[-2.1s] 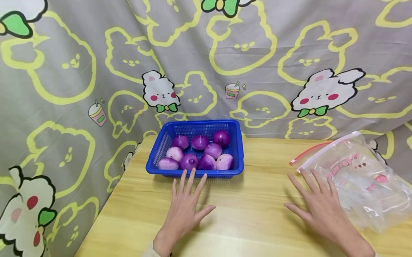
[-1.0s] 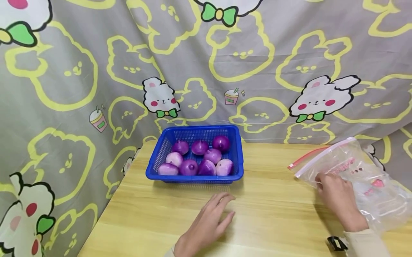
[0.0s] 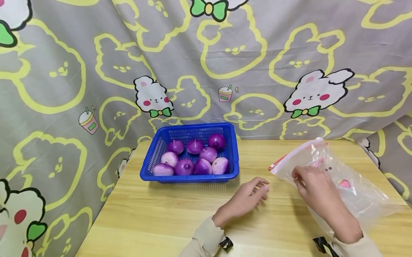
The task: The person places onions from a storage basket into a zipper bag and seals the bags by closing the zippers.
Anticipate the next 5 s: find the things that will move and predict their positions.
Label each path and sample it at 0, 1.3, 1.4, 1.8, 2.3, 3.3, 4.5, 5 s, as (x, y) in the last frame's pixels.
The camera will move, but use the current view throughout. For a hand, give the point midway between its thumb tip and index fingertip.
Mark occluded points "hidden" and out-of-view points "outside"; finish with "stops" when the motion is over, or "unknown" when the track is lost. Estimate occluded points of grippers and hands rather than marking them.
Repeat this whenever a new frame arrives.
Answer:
clear zipper bag with pale pink zipper: (327, 182) (276, 163) (272, 161) (261, 159) (270, 168) (270, 171) (257, 167) (256, 170)
left hand: (271, 187) (258, 176) (256, 175) (262, 180) (275, 195) (263, 185) (234, 174) (234, 181)
right hand: (297, 180) (270, 193) (268, 189) (265, 181) (271, 187) (277, 176) (281, 164) (270, 164)

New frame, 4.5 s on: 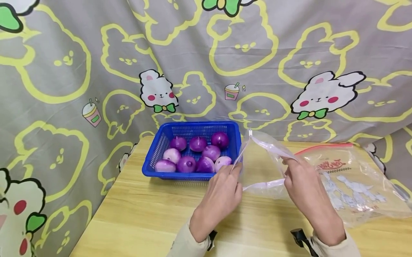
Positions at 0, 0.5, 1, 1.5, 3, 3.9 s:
clear zipper bag with pale pink zipper: (265, 168) (264, 171) (269, 180) (277, 194) (286, 195) (289, 192)
left hand: (240, 174) (240, 181) (238, 184) (249, 191) (229, 165) (213, 156)
right hand: (289, 165) (278, 165) (298, 182) (286, 188) (290, 187) (292, 182)

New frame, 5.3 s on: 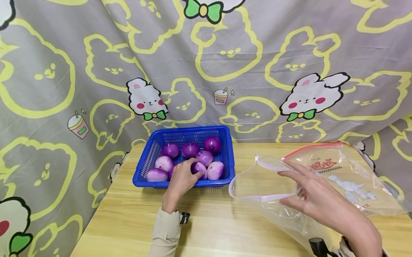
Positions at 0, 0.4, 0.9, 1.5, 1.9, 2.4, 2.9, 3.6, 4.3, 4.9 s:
purple and white onion: (199, 170) (199, 170) (198, 166) (199, 163) (199, 162) (202, 161) (210, 164) (224, 170) (233, 177) (235, 179)
left hand: (201, 167) (201, 166) (199, 162) (200, 158) (201, 158) (204, 158) (213, 161) (229, 171) (237, 179) (241, 181)
right hand: (279, 188) (279, 187) (279, 187) (278, 188) (278, 188) (278, 188) (277, 188) (275, 187) (272, 185) (267, 186)

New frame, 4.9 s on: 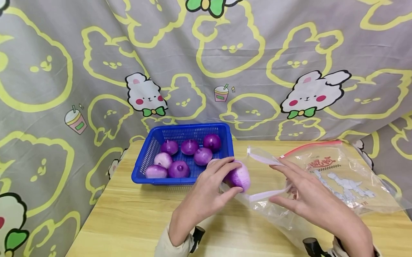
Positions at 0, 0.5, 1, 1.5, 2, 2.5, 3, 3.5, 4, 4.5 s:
purple and white onion: (237, 176) (238, 178) (295, 206) (293, 206) (297, 207) (294, 205) (291, 205) (292, 207) stops
left hand: (243, 179) (243, 180) (232, 169) (218, 161) (220, 162) (220, 166) (220, 165) (220, 166) (221, 165) (219, 161)
right hand: (269, 183) (271, 181) (274, 179) (273, 179) (279, 179) (276, 178) (273, 178) stops

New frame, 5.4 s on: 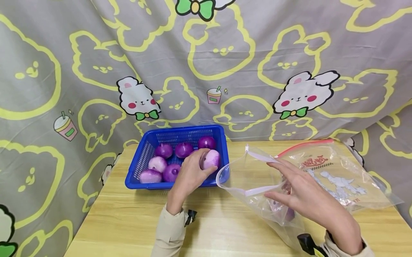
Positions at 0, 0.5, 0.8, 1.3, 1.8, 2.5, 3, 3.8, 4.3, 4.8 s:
pale purple onion: (210, 160) (209, 157) (208, 156) (211, 156) (216, 158) (228, 166) (234, 170) (261, 191) (262, 193) (263, 195)
left hand: (214, 160) (213, 157) (212, 157) (214, 157) (220, 160) (231, 167) (238, 171) (239, 173) (233, 170) (224, 162)

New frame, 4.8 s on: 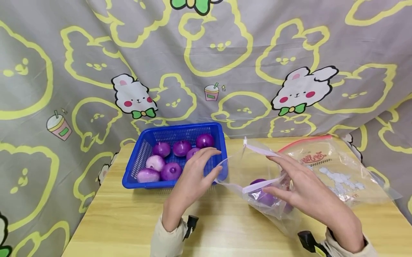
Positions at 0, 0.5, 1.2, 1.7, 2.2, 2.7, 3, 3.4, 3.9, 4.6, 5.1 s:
purple onion: (171, 172) (171, 172) (174, 173) (176, 173) (177, 171) (176, 169) (176, 167) (177, 164) (180, 157) (193, 159) (199, 160)
left hand: (222, 161) (200, 159) (177, 163) (175, 167) (178, 167) (178, 164) (180, 164) (182, 161) (183, 154) (194, 157) (200, 160)

